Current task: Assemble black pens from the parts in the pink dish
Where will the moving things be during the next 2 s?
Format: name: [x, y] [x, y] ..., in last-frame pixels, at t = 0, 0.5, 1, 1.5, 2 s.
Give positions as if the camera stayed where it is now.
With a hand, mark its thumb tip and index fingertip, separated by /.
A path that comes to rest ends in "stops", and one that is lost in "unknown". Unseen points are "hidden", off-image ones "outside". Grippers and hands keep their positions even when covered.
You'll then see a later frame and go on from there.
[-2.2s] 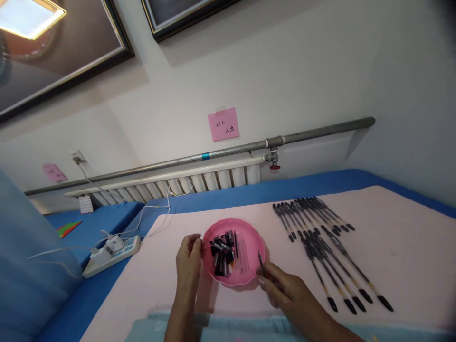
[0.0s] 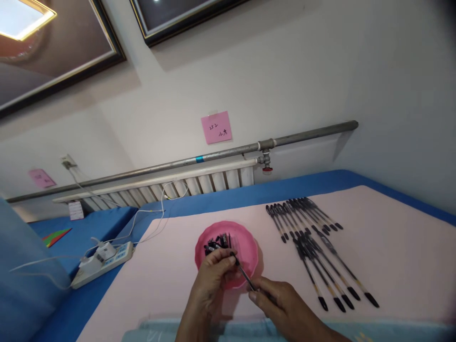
black pen with clear barrel: [247, 278] [250, 277] [256, 277] [278, 268] [281, 269]
black pen grip tip: [235, 259] [243, 264] [247, 262] hidden hidden
left hand: [238, 254]/[234, 251] [246, 261]/[241, 263] [254, 266]/[255, 271] [225, 258]/[234, 255] [231, 259]/[236, 260]

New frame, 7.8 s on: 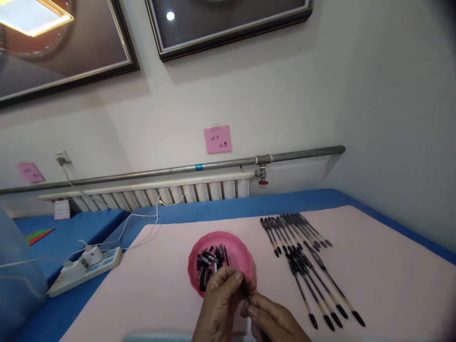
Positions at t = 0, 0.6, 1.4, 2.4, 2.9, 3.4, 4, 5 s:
black pen with clear barrel: [247, 294] [189, 252] [182, 248] [182, 249] stops
left hand: [241, 272]/[241, 279] [180, 246]/[182, 238] [179, 243]/[182, 238] [181, 246]/[181, 242] [185, 247]/[182, 250] [185, 248]/[183, 251] [187, 247]/[183, 251] [189, 246]/[186, 251]
right hand: [247, 303]/[249, 325] [262, 281]/[259, 290] [218, 241]/[215, 247] [217, 249]/[215, 259] [201, 244]/[203, 245] [199, 249]/[201, 251] [201, 247]/[202, 248] [201, 255]/[201, 259]

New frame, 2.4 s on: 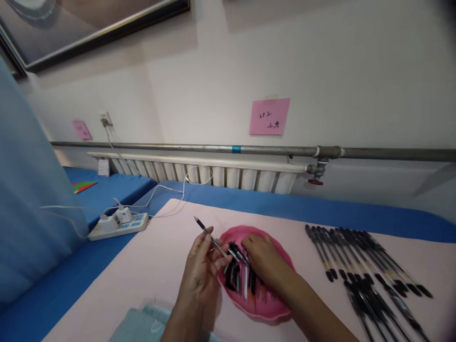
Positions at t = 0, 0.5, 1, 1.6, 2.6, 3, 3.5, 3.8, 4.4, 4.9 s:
black pen with clear barrel: [212, 237] [211, 239] [211, 240] [212, 240] [215, 241] [213, 241] [213, 240] [207, 237] [202, 243] [227, 252]
black pen end plug: hidden [234, 243] [234, 245] [236, 244] [239, 249] [236, 250] [237, 252] hidden hidden hidden
left hand: [212, 234]/[211, 228] [217, 237]/[213, 239] [216, 237]/[214, 240] [218, 237]/[214, 241] [223, 238]/[218, 241] [224, 238]/[217, 243] [223, 238]/[218, 244] [219, 235]/[213, 235] [205, 235]/[208, 232] [228, 238]/[236, 252]
right hand: [249, 246]/[245, 256] [239, 241]/[241, 242] [236, 246]/[236, 247] [238, 243]/[239, 244] [236, 252]/[235, 256] [236, 254]/[238, 264] [235, 256]/[239, 266] [248, 244]/[244, 244] [247, 250]/[246, 259] [251, 236]/[248, 226]

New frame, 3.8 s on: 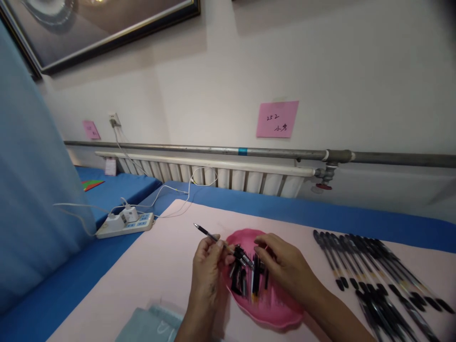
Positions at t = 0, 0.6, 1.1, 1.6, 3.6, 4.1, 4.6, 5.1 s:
black pen with clear barrel: [215, 239] [210, 245] [236, 255] [250, 258] outside outside hidden hidden
black and clear pen cap: hidden hidden [258, 231] [267, 225] hidden hidden hidden hidden
left hand: [227, 238]/[220, 237] [212, 237]/[215, 235] [236, 241]/[243, 255] [250, 249]/[257, 262] outside [305, 274]/[300, 276] [209, 238]/[213, 239] [211, 232]/[214, 236]
right hand: [256, 248]/[252, 248] [254, 254]/[253, 263] [259, 240]/[255, 230] [264, 231]/[263, 225] unknown

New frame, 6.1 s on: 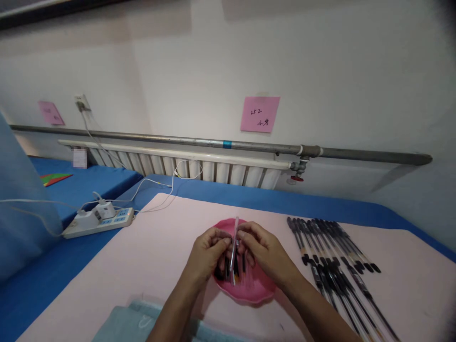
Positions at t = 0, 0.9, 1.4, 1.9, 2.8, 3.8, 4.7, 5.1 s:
clear pen barrel: [234, 249] [214, 238] [213, 229] [198, 223] [204, 221] [240, 242] [205, 225] [202, 226]
black ink refill: hidden hidden hidden [232, 266] [248, 228] [278, 212] hidden hidden
left hand: [234, 238]/[232, 237] [209, 220]/[211, 221] [212, 223]/[211, 217] [199, 218]/[197, 216] [208, 222]/[208, 217] [239, 254]/[245, 245] [208, 224]/[209, 219] [203, 224]/[205, 221]
right hand: [240, 233]/[236, 233] [239, 255]/[233, 260] [242, 256]/[234, 254] [235, 249]/[224, 251] [246, 230]/[244, 227] [272, 213]/[275, 214] [246, 241]/[241, 247] [239, 257]/[229, 259]

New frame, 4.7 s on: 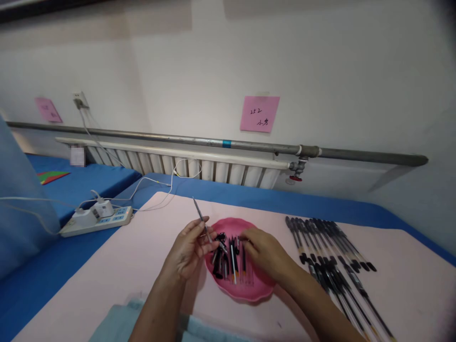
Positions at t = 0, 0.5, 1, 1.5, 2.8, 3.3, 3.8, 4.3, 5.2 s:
clear pen barrel: [204, 224] [201, 225] [202, 224] [213, 230] [239, 245] [234, 247] [212, 233] [226, 240] [235, 247]
left hand: [207, 223]/[208, 218] [202, 223]/[204, 220] [203, 222]/[205, 220] [216, 227]/[218, 225] [244, 247]/[245, 247] [240, 243]/[241, 244] [218, 225]/[218, 225] [233, 237]/[232, 238] [241, 247]/[242, 248]
right hand: [245, 240]/[240, 246] [237, 256]/[228, 258] [228, 247]/[219, 247] unknown

